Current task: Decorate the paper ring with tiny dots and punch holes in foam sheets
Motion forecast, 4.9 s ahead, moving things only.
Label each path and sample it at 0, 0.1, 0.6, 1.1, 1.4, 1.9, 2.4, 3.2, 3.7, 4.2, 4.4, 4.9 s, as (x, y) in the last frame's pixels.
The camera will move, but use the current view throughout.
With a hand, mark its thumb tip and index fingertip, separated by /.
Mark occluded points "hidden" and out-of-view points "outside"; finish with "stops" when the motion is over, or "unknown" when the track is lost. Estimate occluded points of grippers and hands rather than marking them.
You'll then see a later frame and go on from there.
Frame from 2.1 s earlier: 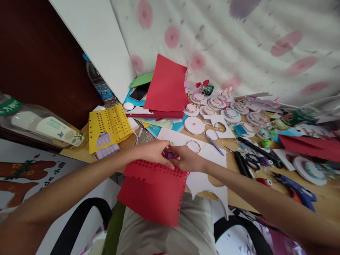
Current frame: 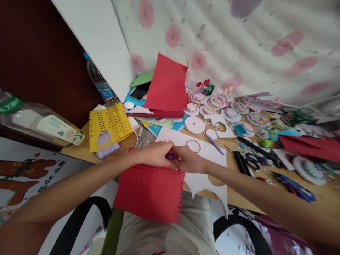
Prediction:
red sheet with punched holes: (150, 193) (150, 194) (154, 189) (157, 194) (158, 193) (152, 195) (150, 196) (149, 188) (148, 188) (145, 188) (142, 188) (141, 185)
small purple craft punch: (171, 157) (170, 157) (173, 151) (176, 151) (177, 154) (177, 157) (173, 154) (171, 145) (173, 154) (172, 160) (170, 159) (169, 153)
left hand: (176, 168)/(175, 156) (175, 169)/(175, 157) (166, 162)/(163, 161) (168, 162)/(162, 166) (169, 160)/(163, 164) (169, 158)/(167, 164) (178, 165)/(178, 158) (168, 159)/(158, 163) (166, 157)/(163, 163) (165, 158)/(166, 159) (172, 174)/(172, 154) (173, 166)/(172, 155)
right hand: (173, 164)/(169, 162) (173, 164)/(169, 162) (169, 155)/(169, 153) (174, 150)/(171, 152) (175, 158)/(171, 160) (175, 163)/(175, 162) (176, 159)/(167, 157) (166, 146)/(167, 147) (170, 161)/(172, 161) (170, 166)/(172, 164) (171, 166)/(166, 163) (171, 159)/(166, 158)

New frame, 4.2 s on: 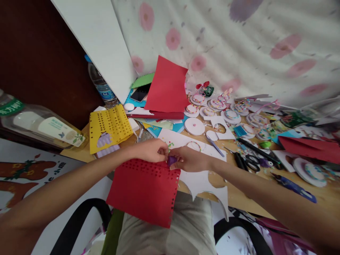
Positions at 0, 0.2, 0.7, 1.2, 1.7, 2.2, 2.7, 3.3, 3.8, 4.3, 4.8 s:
red sheet with punched holes: (145, 190) (142, 190) (141, 186) (141, 186) (147, 193) (149, 196) (148, 197) (147, 197) (147, 197) (149, 194) (142, 195)
small purple craft punch: (172, 161) (170, 160) (169, 154) (172, 143) (172, 152) (171, 152) (172, 152) (173, 152) (173, 152) (172, 155) (174, 156)
left hand: (165, 160)/(166, 161) (172, 175)/(172, 156) (173, 167)/(172, 156) (163, 162)/(155, 162) (168, 158)/(159, 162) (168, 158)/(163, 162) (168, 157)/(162, 162) (169, 159)/(163, 163) (168, 158)/(163, 162) (167, 156)/(163, 161) (171, 158)/(166, 163)
right hand: (170, 168)/(172, 166) (171, 167)/(166, 165) (171, 161)/(166, 160) (169, 146)/(167, 144) (169, 152)/(164, 149) (170, 150)/(165, 148) (171, 149)/(166, 150) (171, 148)/(171, 156) (171, 149)/(169, 156) (171, 152)/(168, 157) (173, 165)/(173, 162)

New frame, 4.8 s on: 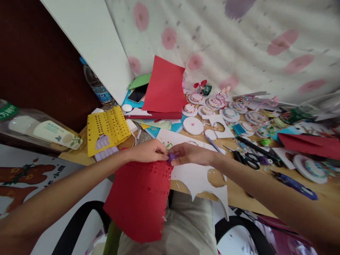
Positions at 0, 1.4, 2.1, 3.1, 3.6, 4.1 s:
red sheet with punched holes: (140, 197) (140, 184) (142, 182) (146, 196) (153, 210) (155, 202)
small purple craft punch: (172, 157) (172, 152) (172, 151) (173, 144) (171, 141) (170, 142)
left hand: (169, 159)/(164, 164) (169, 157)/(170, 149) (177, 162)/(172, 155) (157, 166)/(149, 173) (157, 189)/(151, 200) (151, 192)/(146, 203)
right hand: (170, 166)/(170, 163) (168, 160)/(170, 158) (173, 157)/(168, 155) (170, 137)/(172, 146) (170, 134)/(170, 142) (171, 137)/(169, 142)

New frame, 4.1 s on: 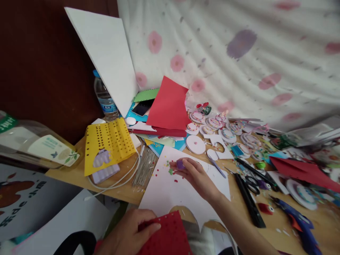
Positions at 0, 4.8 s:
red sheet with punched holes: (165, 237) (175, 100)
yellow sheet with punched holes: (108, 145) (246, 212)
left hand: (160, 224)/(153, 239) (217, 188)/(215, 152)
right hand: (183, 159)/(179, 163) (317, 244)/(319, 226)

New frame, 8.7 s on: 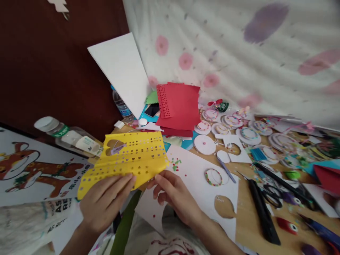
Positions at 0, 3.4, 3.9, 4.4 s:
yellow sheet with punched holes: (127, 161) hidden (142, 181) hidden
small purple craft punch: (289, 198) hidden (180, 204) (179, 198)

